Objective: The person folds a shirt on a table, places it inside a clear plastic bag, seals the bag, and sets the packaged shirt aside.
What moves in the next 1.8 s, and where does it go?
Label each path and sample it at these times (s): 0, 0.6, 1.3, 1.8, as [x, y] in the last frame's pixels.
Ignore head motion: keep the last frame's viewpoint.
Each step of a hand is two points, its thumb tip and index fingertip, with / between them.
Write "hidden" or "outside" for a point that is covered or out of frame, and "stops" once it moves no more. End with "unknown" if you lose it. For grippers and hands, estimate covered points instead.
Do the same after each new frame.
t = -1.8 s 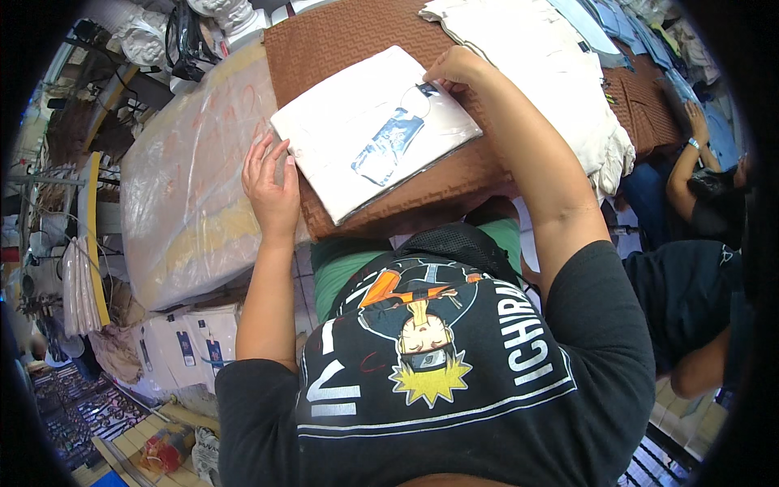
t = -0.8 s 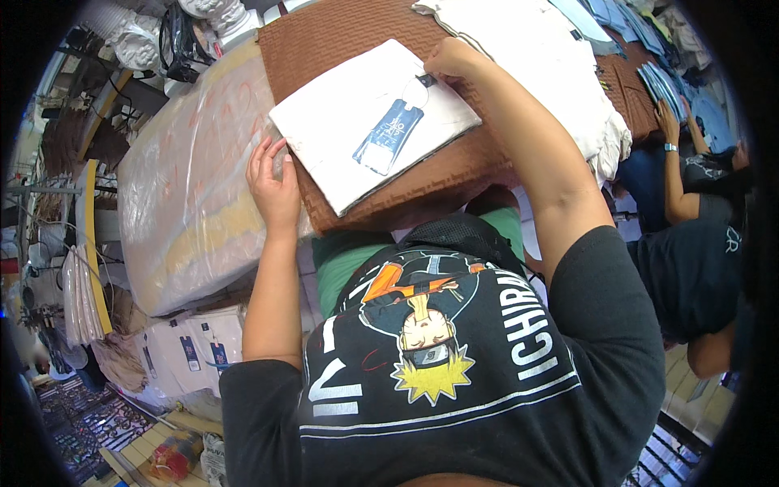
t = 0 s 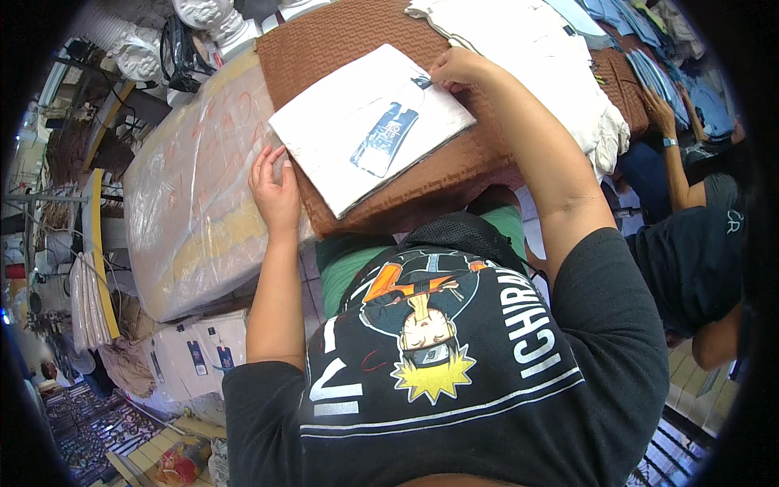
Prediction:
folded cream shirt in clear plastic bag: [370, 128] [370, 126] [356, 127] [193, 271]
left hand: [288, 164]/[282, 150] [306, 149]/[284, 148] [321, 135]/[326, 130] [189, 318]/[191, 302]
right hand: [434, 79]/[435, 78] [472, 93]/[468, 96] [452, 118]/[439, 101] [252, 211]/[226, 185]

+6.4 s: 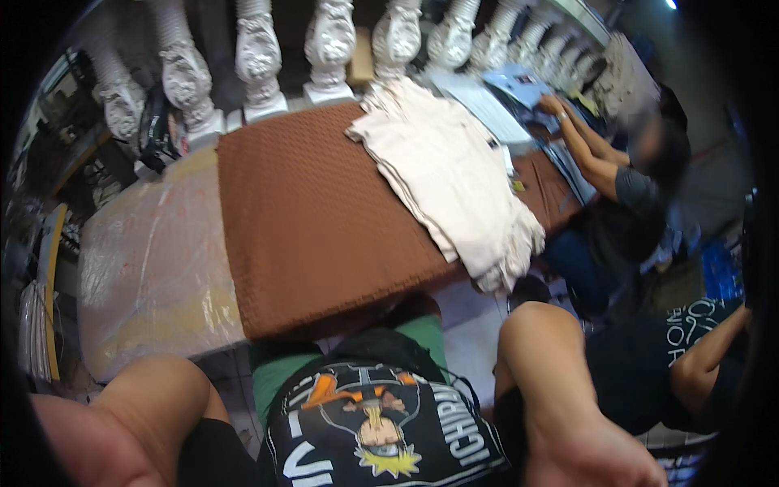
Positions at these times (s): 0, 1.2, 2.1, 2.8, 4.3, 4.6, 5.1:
loose cream shirt with blue hang tag: [450, 170] [450, 170] [450, 170] [444, 163] [252, 212] [292, 266] [299, 265]
left hand: [173, 468]/[204, 393] outside [351, 311]/[359, 306] [291, 298]/[296, 292] [65, 130]/[69, 102] [210, 198]/[200, 192] [244, 201]/[239, 188]

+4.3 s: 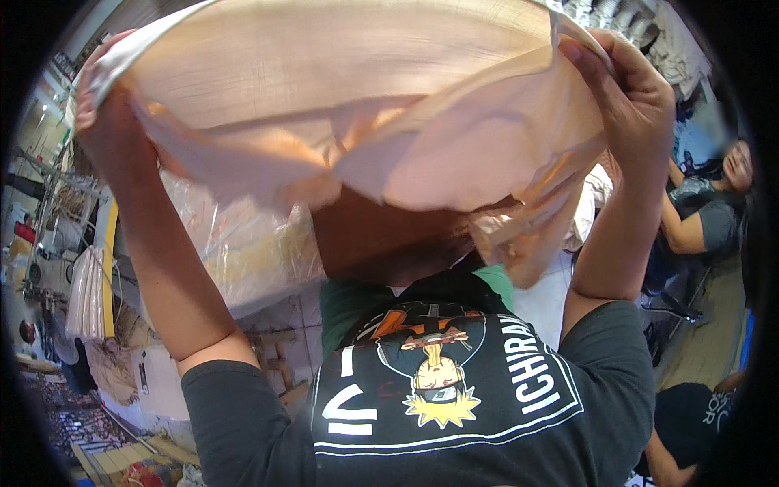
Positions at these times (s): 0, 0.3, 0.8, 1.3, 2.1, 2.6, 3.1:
loose cream shirt with blue hang tag: [371, 116] [385, 198] [390, 206] [394, 211] [388, 207] [379, 210] [385, 207]
left hand: [146, 59]/[148, 36] [294, 135]/[281, 132] [328, 139]/[322, 128] [372, 154]/[366, 142] [341, 115]/[338, 105] [314, 153]/[316, 142] [304, 140]/[303, 138]
right hand: [563, 52]/[556, 34] [455, 114]/[458, 110] [442, 137]/[449, 133] [439, 141]/[446, 139] [436, 139]/[445, 136] [439, 139]/[446, 137] [461, 149]/[468, 147]

